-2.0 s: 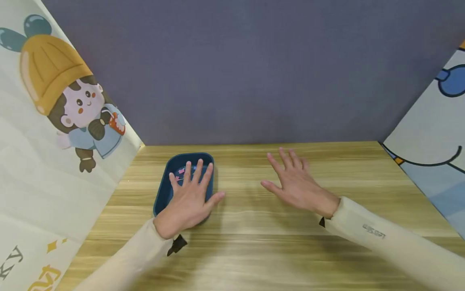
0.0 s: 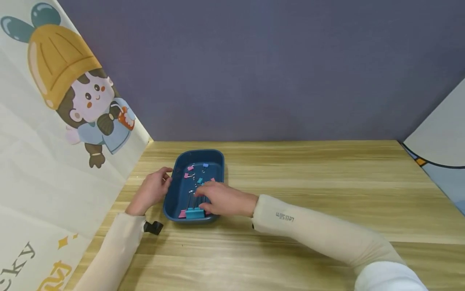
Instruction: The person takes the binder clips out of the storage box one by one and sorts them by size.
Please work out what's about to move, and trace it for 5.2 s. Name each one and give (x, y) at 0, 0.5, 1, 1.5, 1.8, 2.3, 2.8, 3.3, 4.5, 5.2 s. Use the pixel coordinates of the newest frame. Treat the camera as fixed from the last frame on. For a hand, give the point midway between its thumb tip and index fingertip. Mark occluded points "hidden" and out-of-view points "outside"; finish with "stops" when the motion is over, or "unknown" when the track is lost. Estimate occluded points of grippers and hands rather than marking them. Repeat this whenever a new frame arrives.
large teal binder clip: (195, 213) (193, 210) (195, 203) (215, 181) (242, 166) (269, 163) stops
right hand: (198, 203) (199, 212) (198, 205) (218, 184) (245, 171) (273, 166) (275, 169) (274, 168) (219, 186) (194, 207)

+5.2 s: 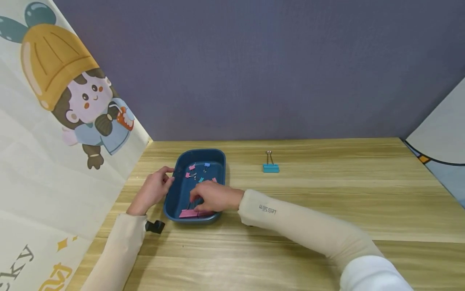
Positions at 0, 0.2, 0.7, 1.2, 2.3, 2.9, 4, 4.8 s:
large pink binder clip: (188, 213) (188, 213) (187, 213) (188, 208) (227, 175) (272, 160) (289, 167) (286, 167)
right hand: (193, 209) (193, 211) (193, 217) (194, 209) (235, 179) (281, 166) (296, 171) (284, 166)

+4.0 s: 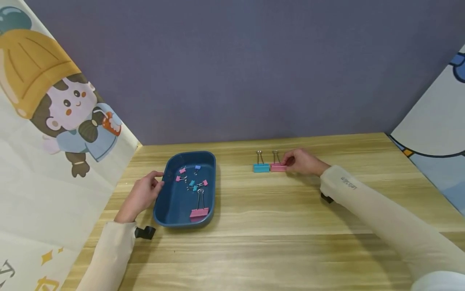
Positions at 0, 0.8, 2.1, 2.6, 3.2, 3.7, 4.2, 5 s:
large pink binder clip: (199, 212) (199, 212) (199, 212) (197, 212) (195, 213) (194, 211) (191, 207) (220, 175)
right hand: (286, 170) (274, 165) (202, 200) (196, 212) (200, 214) (196, 212) (196, 209) (226, 178)

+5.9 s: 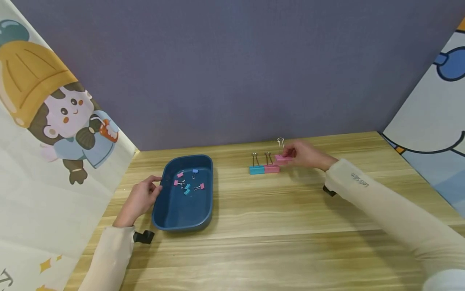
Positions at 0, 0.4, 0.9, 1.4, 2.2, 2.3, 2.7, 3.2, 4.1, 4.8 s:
large pink binder clip: (283, 158) (290, 164) (286, 167) stops
small teal binder clip: (187, 192) (187, 192) (187, 192) (187, 192) (187, 192) (187, 192) (187, 192) (187, 192) hidden (191, 180)
right hand: (285, 163) (294, 166) (292, 168) (288, 166) (231, 171) (224, 173) (199, 186) (189, 194) (191, 200) (194, 182)

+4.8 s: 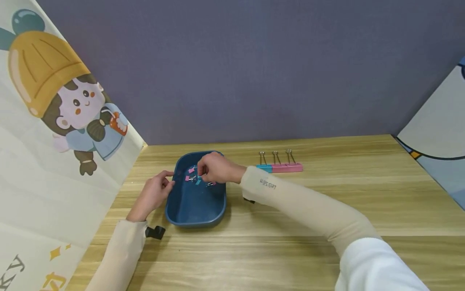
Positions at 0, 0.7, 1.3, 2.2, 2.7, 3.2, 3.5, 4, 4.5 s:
small teal binder clip: (200, 177) (239, 168) (248, 189) stops
right hand: (202, 179) (241, 170) (250, 190) (235, 179) (207, 181) (199, 183) (198, 184) stops

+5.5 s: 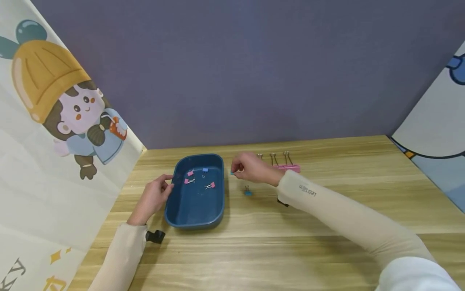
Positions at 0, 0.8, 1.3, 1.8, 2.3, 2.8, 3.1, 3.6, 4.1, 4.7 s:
small teal binder clip: (233, 173) (254, 192) (254, 193) (253, 193) (253, 193) (253, 193) hidden hidden hidden hidden
right hand: (234, 175) (257, 194) (256, 195) (253, 188) (235, 179) (211, 182) (208, 182) (210, 185) (211, 187) (204, 190)

